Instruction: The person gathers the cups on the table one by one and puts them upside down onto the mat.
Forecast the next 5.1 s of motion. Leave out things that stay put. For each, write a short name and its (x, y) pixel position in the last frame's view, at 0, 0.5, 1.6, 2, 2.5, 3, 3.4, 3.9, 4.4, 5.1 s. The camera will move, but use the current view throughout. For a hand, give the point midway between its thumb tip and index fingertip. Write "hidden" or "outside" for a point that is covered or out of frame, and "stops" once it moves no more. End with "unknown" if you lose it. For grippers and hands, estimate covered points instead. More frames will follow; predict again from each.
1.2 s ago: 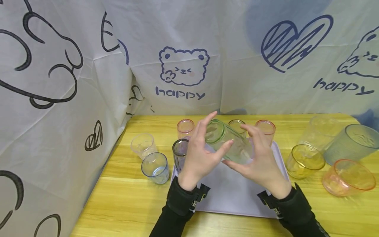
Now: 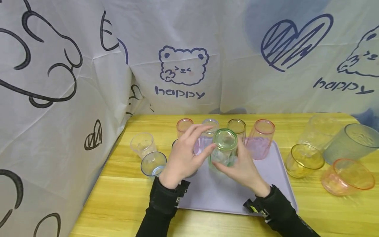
tall green glass: (224, 149) (213, 153) (210, 159) stops
left hand: (211, 135) (191, 141) (191, 147) (191, 147) (192, 147) (195, 146) (197, 145) (202, 141) (209, 137) (249, 140)
right hand: (216, 147) (209, 151) (208, 156) (208, 156) (209, 156) (209, 152) (210, 150) (218, 143) (226, 139) (264, 137)

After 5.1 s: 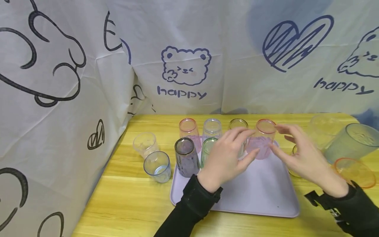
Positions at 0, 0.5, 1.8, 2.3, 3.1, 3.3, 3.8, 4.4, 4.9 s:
tall clear glass: (320, 132) (320, 132) (309, 127) (301, 127) (299, 128) (299, 128) (300, 118) (291, 101) (276, 108)
left hand: (252, 139) (273, 136) (283, 135) (283, 136) (281, 137) (280, 136) (271, 131) (251, 117) (225, 112)
right hand: (266, 136) (298, 120) (296, 120) (294, 119) (293, 124) (294, 123) (297, 113) (298, 100) (282, 109)

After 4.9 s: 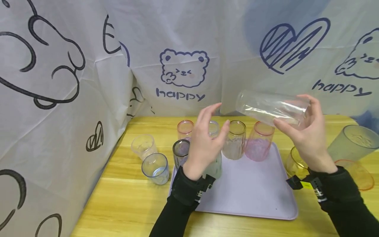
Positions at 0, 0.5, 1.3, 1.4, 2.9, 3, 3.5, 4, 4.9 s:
tall clear glass: (272, 109) (255, 121) (239, 132) (236, 134) (236, 140) (236, 140) (238, 142) (247, 143) (239, 160)
left hand: (222, 113) (208, 114) (214, 119) (216, 119) (238, 133) (239, 134) (240, 135) (227, 136) (211, 147)
right hand: (279, 111) (263, 124) (245, 135) (243, 136) (236, 142) (235, 143) (237, 142) (239, 143) (234, 156)

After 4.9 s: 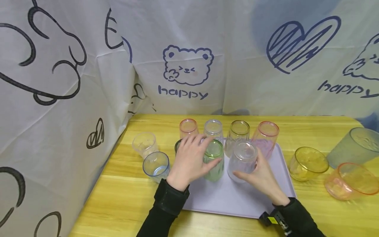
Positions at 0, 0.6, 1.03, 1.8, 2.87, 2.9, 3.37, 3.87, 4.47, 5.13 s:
tall blue textured glass: (355, 148) (355, 148) (355, 148) (355, 148) (355, 148) (355, 148) (355, 148) (355, 148) (353, 149) (341, 147)
left hand: (214, 148) (213, 148) (213, 148) (213, 148) (214, 145) (214, 145) (231, 140) (270, 140) (284, 140) (287, 142)
right hand: (237, 157) (237, 159) (237, 160) (237, 160) (248, 147) (249, 147) (268, 145) (317, 122) (353, 118) (335, 122)

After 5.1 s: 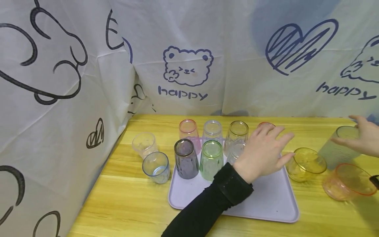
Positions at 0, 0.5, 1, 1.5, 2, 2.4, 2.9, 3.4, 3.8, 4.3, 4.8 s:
tall blue textured glass: (339, 147) (328, 144) (327, 143) (322, 136) (316, 117) (303, 115) (285, 119) (264, 131) (255, 134) (254, 136) (259, 142)
left hand: (286, 143) (286, 143) (286, 144) (280, 140) (268, 132) (251, 123) (234, 117) (229, 116) (230, 117) (231, 117) (242, 126)
right hand: (333, 123) (320, 126) (320, 135) (321, 128) (315, 112) (305, 114) (291, 121) (275, 130) (267, 133) (265, 134) (261, 143)

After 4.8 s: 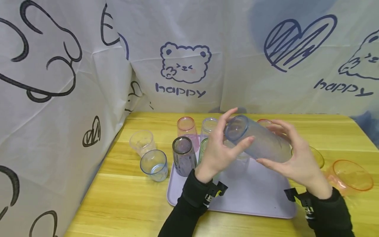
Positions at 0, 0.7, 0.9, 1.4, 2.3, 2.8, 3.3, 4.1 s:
tall blue textured glass: (258, 140) (257, 140) (257, 140) (265, 138) (271, 159) (266, 160) stops
left hand: (240, 123) (253, 130) (254, 130) (254, 131) (227, 146) (225, 150) (211, 148) (208, 150)
right hand: (260, 141) (253, 140) (253, 140) (258, 137) (260, 152) (257, 154) (260, 158) (261, 158)

